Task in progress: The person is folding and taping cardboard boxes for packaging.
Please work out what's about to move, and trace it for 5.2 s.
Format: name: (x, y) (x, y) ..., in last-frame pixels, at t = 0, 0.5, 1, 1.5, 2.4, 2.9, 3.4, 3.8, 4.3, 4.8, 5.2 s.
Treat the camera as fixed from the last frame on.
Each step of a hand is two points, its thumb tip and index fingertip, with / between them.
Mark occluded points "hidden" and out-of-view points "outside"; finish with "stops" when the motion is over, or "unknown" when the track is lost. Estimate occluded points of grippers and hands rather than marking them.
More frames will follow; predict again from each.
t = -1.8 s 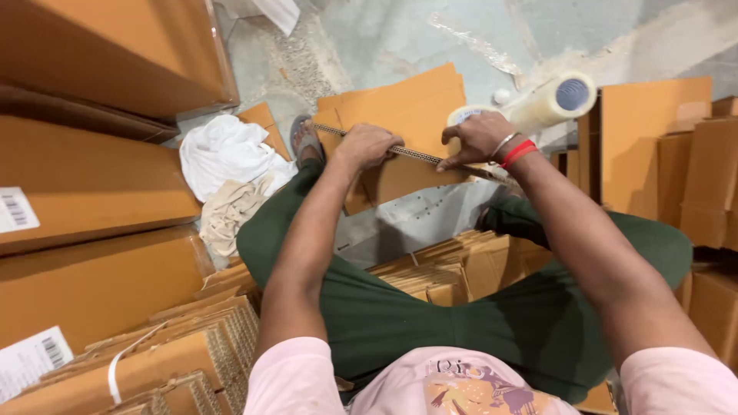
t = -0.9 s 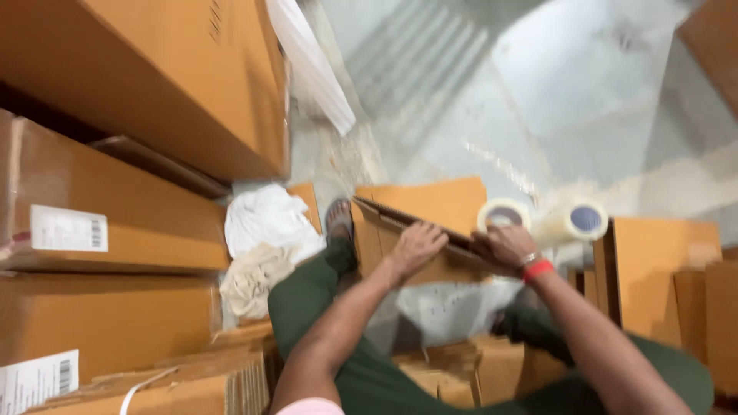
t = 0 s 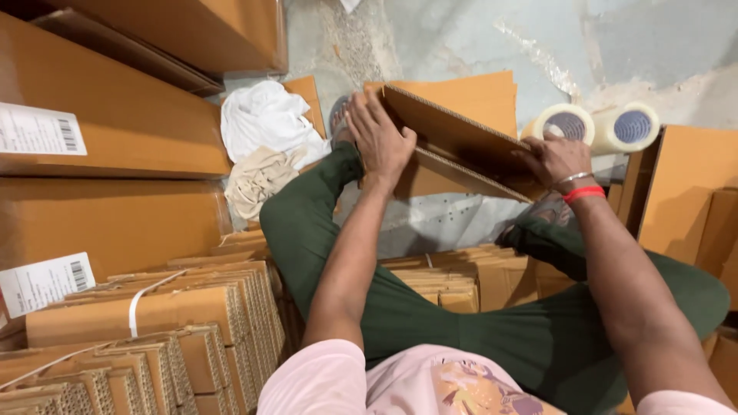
brown cardboard box: (450, 148) (459, 156) (451, 156) (445, 153) (443, 148) (462, 153) (467, 160) (468, 108) outside (592, 88) (433, 143)
clear packing tape roll: (564, 127) (563, 134) (561, 136) (561, 138) (556, 132) (559, 137) (552, 145) (564, 133) hidden hidden hidden
white cloth: (268, 121) (268, 121) (268, 121) (268, 121) (268, 121) (268, 121) (273, 127) (276, 77) (494, 78) (446, 106) (564, 73)
left hand: (404, 125)/(376, 94) (411, 145)/(402, 145) (544, 213)/(534, 208) (504, 196)/(497, 173) (350, 97)/(346, 102) (279, 145)/(255, 140) (303, 144)/(265, 124) (258, 59)/(240, 49) (502, 168)/(502, 118) (447, 126)/(448, 96) (579, 137)/(609, 84)
right hand: (514, 158)/(525, 147) (511, 157)/(525, 148) (507, 163)/(521, 150) (510, 168)/(520, 151) (513, 167)/(518, 151) (521, 167)/(536, 153) (526, 175)/(532, 157) (530, 156)/(545, 155) (531, 167)/(534, 155) (583, 185)/(587, 176) (527, 213)/(527, 205)

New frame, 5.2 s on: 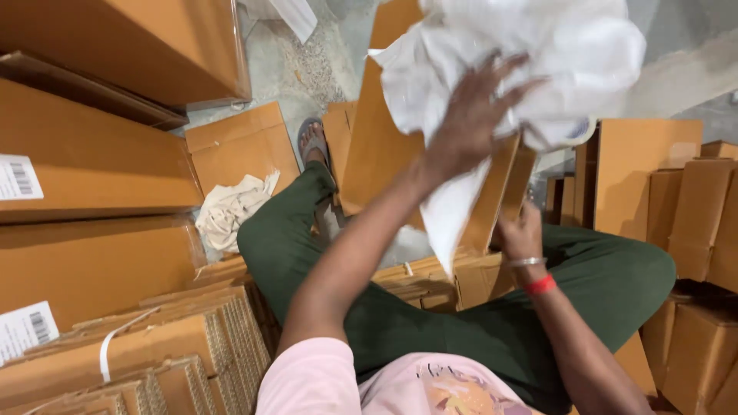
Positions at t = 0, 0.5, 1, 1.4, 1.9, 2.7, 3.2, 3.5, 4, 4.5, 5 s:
brown cardboard box: (398, 150) (561, 112) (605, 91) (436, 109) (394, 135) (404, 130) (402, 126) (405, 123) (397, 129) (377, 121) (424, 135)
clear packing tape roll: hidden hidden hidden (557, 79) (479, 110) (484, 113) (488, 91) (474, 83) (475, 115) (476, 117) (344, 57)
white cloth: (507, 75) (303, 143) (88, 180) (221, 191) stops
left hand: (527, 129)/(544, 79) (286, 137)/(295, 128) (80, 199)/(59, 208) (227, 79)/(216, 72) (441, 183)/(435, 155) (424, 166)/(440, 153) (423, 150)/(437, 124) (431, 161)/(437, 129) (421, 165)/(429, 151) (417, 165)/(419, 103) (422, 148)/(413, 124)
right hand: (493, 206)/(492, 199) (565, 216)/(566, 210) (628, 144)/(627, 145) (519, 120)/(546, 117) (454, 144)/(460, 136) (456, 140)/(460, 132) (461, 121)/(464, 110) (461, 85)/(459, 87) (452, 141)/(448, 123) (448, 145)/(442, 125) (348, 88)/(346, 73)

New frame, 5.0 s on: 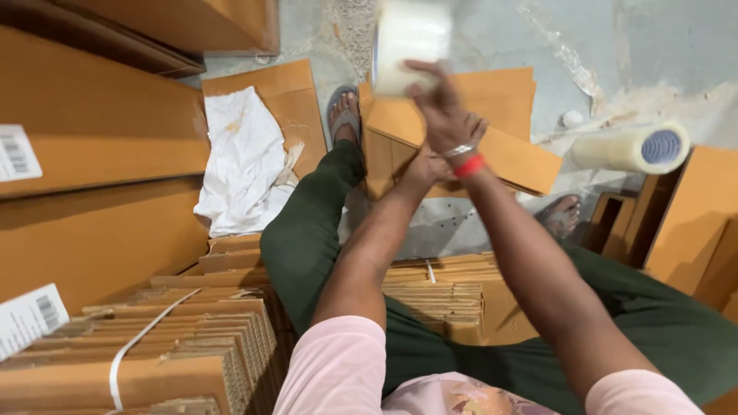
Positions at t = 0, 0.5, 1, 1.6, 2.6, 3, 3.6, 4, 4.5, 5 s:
brown cardboard box: (484, 148) (471, 145) (474, 155) (473, 145) (473, 145) (473, 145) (473, 145) (469, 158) (454, 158) (440, 150)
clear packing tape roll: (412, 48) (604, 135) (566, 170) (550, 165) (560, 190) (554, 178) (549, 183) (547, 189) (541, 189) (524, 188)
left hand: (478, 161)/(473, 129) (474, 172)/(476, 118) (482, 185)/(479, 127) (548, 73)/(546, 75) (551, 106)/(538, 112) (550, 124)/(526, 108) (530, 121)/(538, 110) (550, 133)/(523, 145) (494, 180)/(501, 143) (481, 162)/(483, 122)
right hand: (411, 89)/(410, 69) (648, 119)/(623, 112) (603, 148)/(589, 140) (584, 147)/(571, 143) (564, 188)/(586, 162) (557, 167)/(572, 155) (549, 174)/(569, 159) (547, 178)/(566, 166) (545, 170)/(571, 176) (523, 173)/(522, 176)

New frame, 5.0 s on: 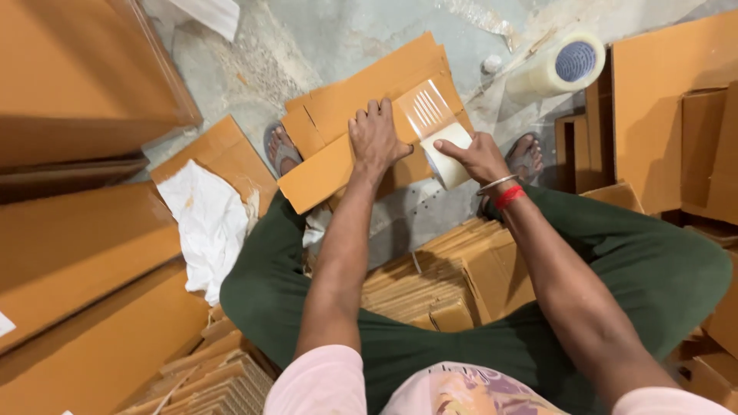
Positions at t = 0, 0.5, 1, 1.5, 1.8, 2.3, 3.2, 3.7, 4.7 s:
brown cardboard box: (363, 150) (360, 148) (361, 136) (352, 138) (355, 136) (375, 137) (375, 136) (371, 138) (397, 124)
clear packing tape roll: (447, 156) (435, 149) (438, 170) (448, 179) (441, 189) (434, 131) (422, 149) (418, 199) (400, 219)
left hand: (404, 145)/(386, 109) (417, 154)/(380, 90) (453, 152)/(456, 143) (443, 133)/(440, 134) (433, 133)/(431, 123) (423, 73)/(408, 56) (412, 58)/(406, 58) (371, 181)/(332, 126) (325, 130)/(320, 141)
right hand: (437, 144)/(444, 145) (427, 141)/(428, 143) (443, 155)/(446, 132) (424, 191)/(426, 186) (446, 176)/(440, 170) (451, 118)/(458, 107) (441, 121)/(433, 119) (418, 172)/(416, 166) (393, 226)/(395, 170)

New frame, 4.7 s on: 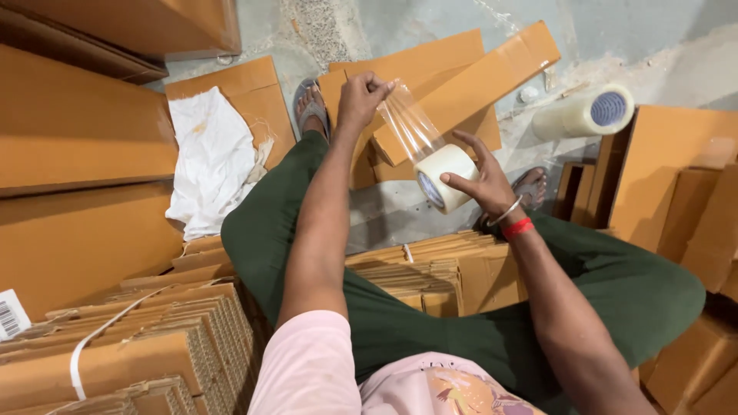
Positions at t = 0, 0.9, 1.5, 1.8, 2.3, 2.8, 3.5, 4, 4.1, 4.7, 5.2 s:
brown cardboard box: (467, 95) (467, 95) (467, 95) (467, 95) (466, 90) (467, 90) (473, 96) (465, 97) (465, 97) (453, 87) (448, 85)
clear packing tape roll: (446, 178) (441, 168) (441, 163) (440, 162) (438, 169) (437, 169) (433, 171) (426, 188) (424, 190) (425, 195) (444, 197)
left hand: (392, 82)/(383, 92) (385, 102)/(369, 111) (379, 130)/(372, 137) (388, 112)/(377, 125) (383, 118)/(379, 126) (402, 107)/(397, 97) (433, 121)/(414, 100) (458, 160)/(458, 148) (458, 164)/(461, 152) (432, 159)/(429, 156) (426, 155)/(423, 149)
right hand: (441, 180)/(454, 133) (436, 162)/(448, 133) (436, 156)/(449, 125) (437, 158)/(451, 126) (435, 167)/(446, 137) (438, 163)/(450, 148) (429, 163)/(428, 165) (421, 170)/(435, 182) (429, 170)/(427, 168) (430, 166)/(423, 169) (446, 187)/(444, 179)

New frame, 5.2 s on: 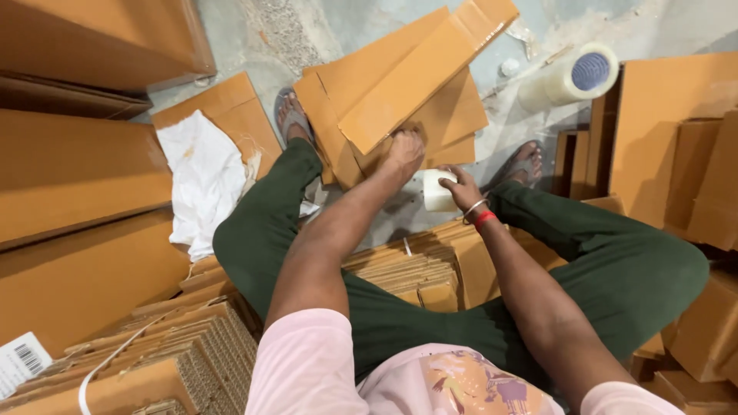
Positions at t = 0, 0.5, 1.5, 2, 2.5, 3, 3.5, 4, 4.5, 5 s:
brown cardboard box: (427, 75) (436, 70) (438, 85) (453, 70) outside outside hidden hidden hidden hidden
clear packing tape roll: (438, 190) (403, 155) (380, 212) (486, 237) (490, 220) (477, 216) (523, 208) (493, 195) (492, 184) (699, 121)
flat cardboard box blank: (367, 75) (367, 75) (367, 75) (367, 75) (367, 75) (367, 75) (367, 75) (367, 75) (396, 84) (358, 32)
left hand: (415, 150)/(412, 143) (400, 108)/(379, 95) (391, 115)/(377, 118) (418, 128)/(390, 74) unknown
right hand: (439, 179)/(436, 171) (419, 141)/(424, 134) (375, 192)/(375, 188) (467, 245)/(460, 221) (471, 227)/(466, 204) (463, 218)/(460, 193) (502, 205)/(501, 195) (461, 216)/(462, 203) (459, 209)/(460, 195) outside

